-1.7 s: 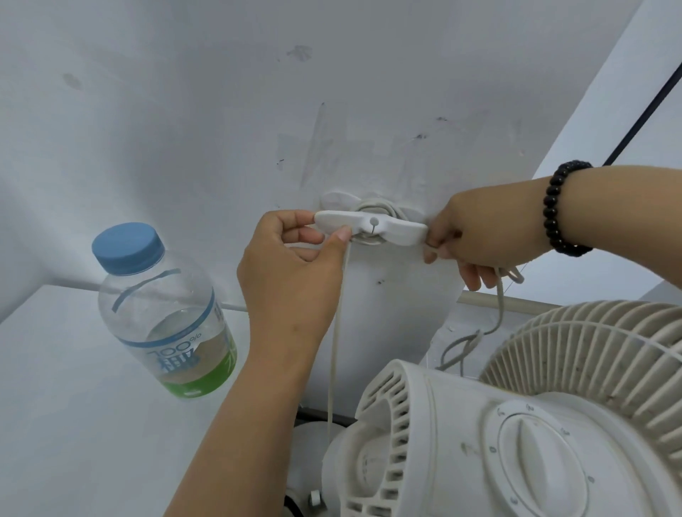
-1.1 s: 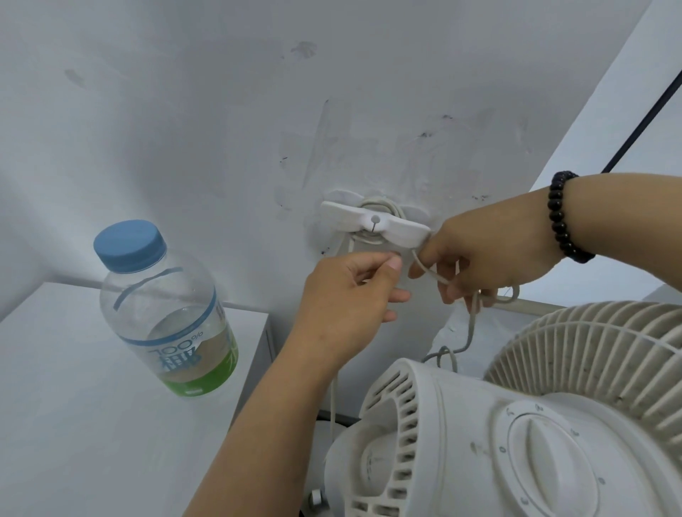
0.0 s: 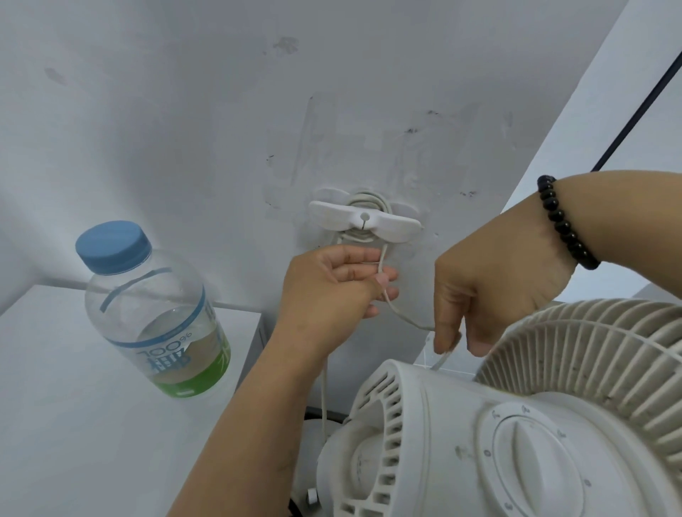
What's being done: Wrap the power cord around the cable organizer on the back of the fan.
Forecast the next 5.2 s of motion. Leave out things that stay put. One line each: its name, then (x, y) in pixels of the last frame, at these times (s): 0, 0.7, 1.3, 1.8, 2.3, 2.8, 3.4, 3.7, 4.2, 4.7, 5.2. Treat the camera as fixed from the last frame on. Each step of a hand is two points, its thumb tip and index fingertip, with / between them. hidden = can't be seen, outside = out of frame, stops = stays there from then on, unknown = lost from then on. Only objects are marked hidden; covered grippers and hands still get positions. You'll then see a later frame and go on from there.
white power cord with plug: (392, 307) (336, 311) (289, 285) (301, 253) (351, 236) (371, 203) (386, 217) (398, 207) (416, 218) (416, 237) (415, 235)
left hand: (389, 275)/(386, 256) (353, 248)/(340, 283) (269, 227)/(270, 219) (273, 196)/(276, 182) (312, 177)/(314, 170) (362, 193)/(345, 186) (396, 220)/(370, 212) (400, 232)/(387, 247) (412, 234)/(410, 255) (410, 256)/(404, 236) (419, 257)/(416, 247)

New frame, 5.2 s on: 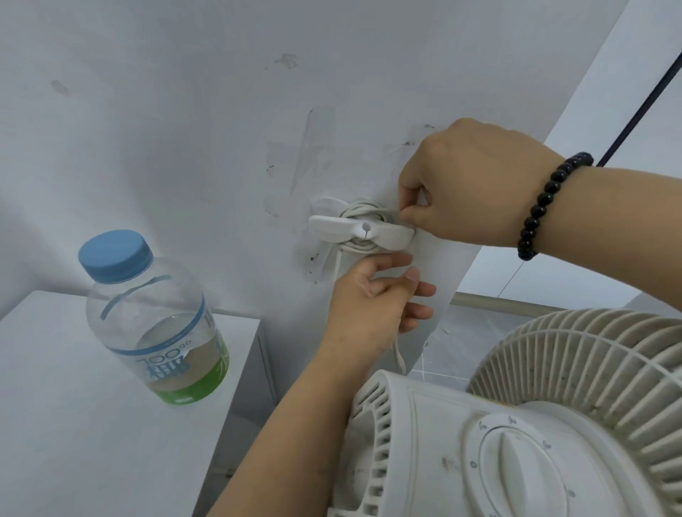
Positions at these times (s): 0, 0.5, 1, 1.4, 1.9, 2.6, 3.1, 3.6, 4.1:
white power cord with plug: (411, 245) (408, 248) (409, 250) (407, 249) (398, 254) (366, 251) (364, 252) (319, 286) (298, 295)
left hand: (416, 266)/(413, 256) (406, 258)/(421, 291) (408, 259)/(413, 306) (405, 258)/(407, 312) (401, 253)/(405, 306) (386, 254)/(397, 300) (377, 256)/(387, 286) (338, 248)/(346, 260) (315, 236)/(315, 251)
right hand: (402, 201)/(409, 214) (403, 198)/(408, 208) (404, 199)/(409, 208) (404, 204)/(413, 209) (392, 218)/(409, 237) (394, 240)/(407, 257) (382, 211)/(383, 214) (386, 203)/(410, 225) (385, 203)/(403, 238)

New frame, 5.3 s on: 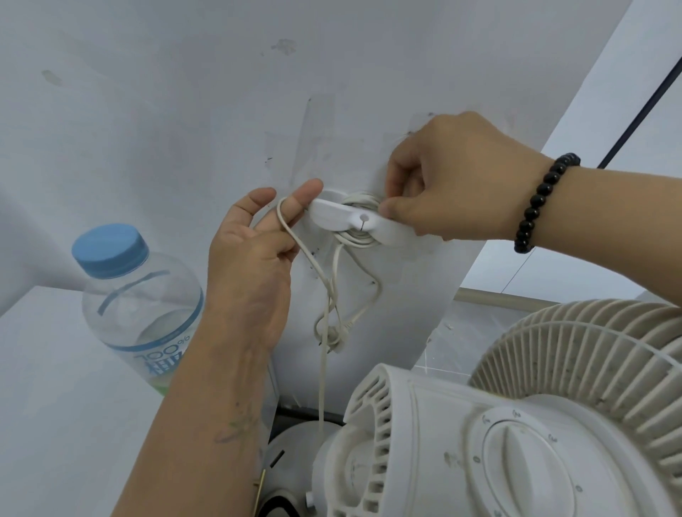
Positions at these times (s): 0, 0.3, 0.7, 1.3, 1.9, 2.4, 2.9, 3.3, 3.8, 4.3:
white power cord with plug: (309, 256) (306, 255) (328, 261) (350, 252) (335, 243) (288, 210) (354, 209) (371, 171) (384, 167) (388, 198)
left hand: (294, 237)/(277, 190) (298, 234)/(279, 180) (297, 228)/(276, 177) (301, 205)/(280, 173) (312, 195)/(292, 180) (307, 202)/(316, 189) (329, 212)/(321, 168) (335, 218)/(318, 165) (331, 217)/(331, 200) (330, 216)/(323, 214)
right hand: (383, 196)/(397, 212) (353, 306)/(309, 266) (411, 328)/(427, 333) (378, 324)/(405, 342) (382, 289)/(357, 289) (301, 243)/(321, 263) (341, 233)/(372, 256) (398, 195)/(377, 214) (446, 143)/(448, 178) (454, 223)/(471, 243)

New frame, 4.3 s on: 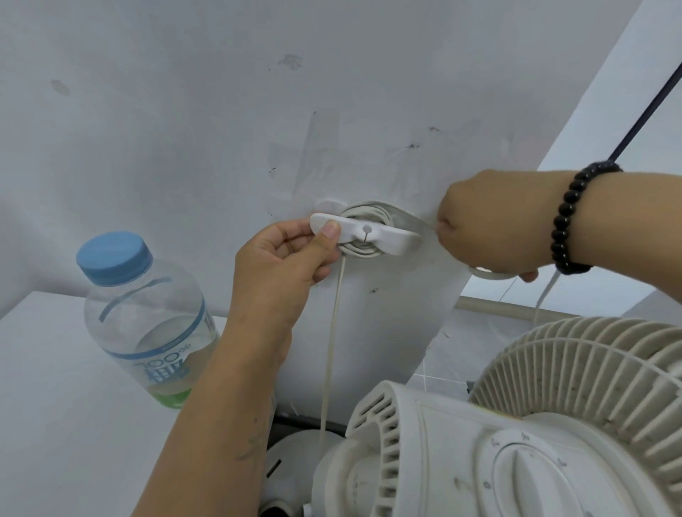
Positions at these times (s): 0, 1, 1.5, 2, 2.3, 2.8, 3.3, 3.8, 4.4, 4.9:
white power cord with plug: (389, 208) (409, 278) (400, 301) (385, 302) (374, 288) (341, 246) (342, 219) (336, 212) (345, 198) (347, 197)
left hand: (332, 225)/(325, 224) (392, 267)/(405, 266) (399, 261)/(410, 274) (385, 273)/(378, 279) (365, 282)/(378, 273) (360, 273)/(352, 272) (348, 253)/(338, 250) (332, 240)/(325, 223) (323, 237)/(321, 214) (326, 233)/(331, 212)
right hand: (455, 233)/(471, 253) (411, 303)/(421, 310) (392, 287)/(410, 313) (346, 233)/(388, 281) (351, 248)/(378, 269) (342, 205)/(371, 231) (378, 201)/(374, 223) (358, 206)/(357, 218) (368, 199)/(382, 210) (375, 189)/(392, 213)

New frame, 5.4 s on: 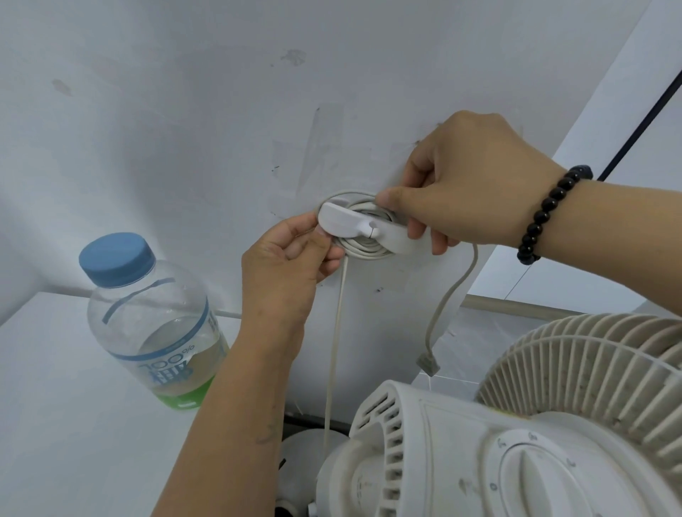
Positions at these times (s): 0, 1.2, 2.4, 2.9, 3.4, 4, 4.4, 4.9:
white power cord with plug: (360, 196) (392, 207) (402, 218) (411, 224) (428, 253) (423, 259) (375, 254) (358, 253)
left hand: (329, 223)/(331, 214) (321, 241)/(330, 236) (401, 295)/(432, 270) (437, 281)/(442, 265) (443, 275)/(459, 289) (433, 263)/(440, 305) (414, 269)/(417, 310) (392, 269)/(381, 311)
right hand: (381, 191)/(408, 227) (444, 207)/(467, 255) (430, 246)/(439, 265) (438, 232)/(445, 269) (432, 231)/(436, 263) (392, 230)/(414, 244) (390, 229)/(420, 255) (391, 229)/(419, 250)

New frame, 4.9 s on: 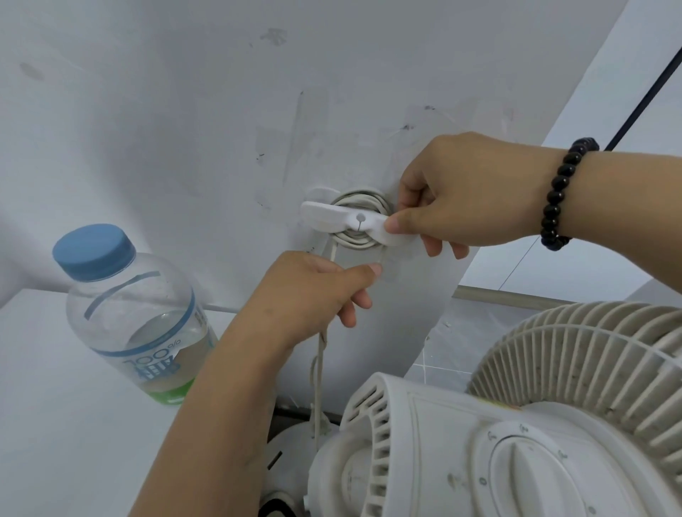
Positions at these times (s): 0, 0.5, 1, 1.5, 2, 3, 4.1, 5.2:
white power cord with plug: (346, 243) (342, 241) (313, 233) (288, 267) (298, 260) (276, 240) (315, 228) (368, 179)
left hand: (381, 259)/(371, 302) (356, 247)/(331, 272) (300, 233)/(306, 247) (283, 257)/(280, 225) (303, 254)/(275, 224) (297, 216)/(297, 211) (308, 208)/(315, 189) (341, 209)/(294, 167)
right hand: (379, 218)/(408, 240) (381, 216)/(411, 241) (380, 217)/(410, 244) (377, 219)/(415, 248) (377, 217)/(410, 246) (378, 215)/(409, 239) (381, 213)/(411, 241) (400, 181)/(384, 168)

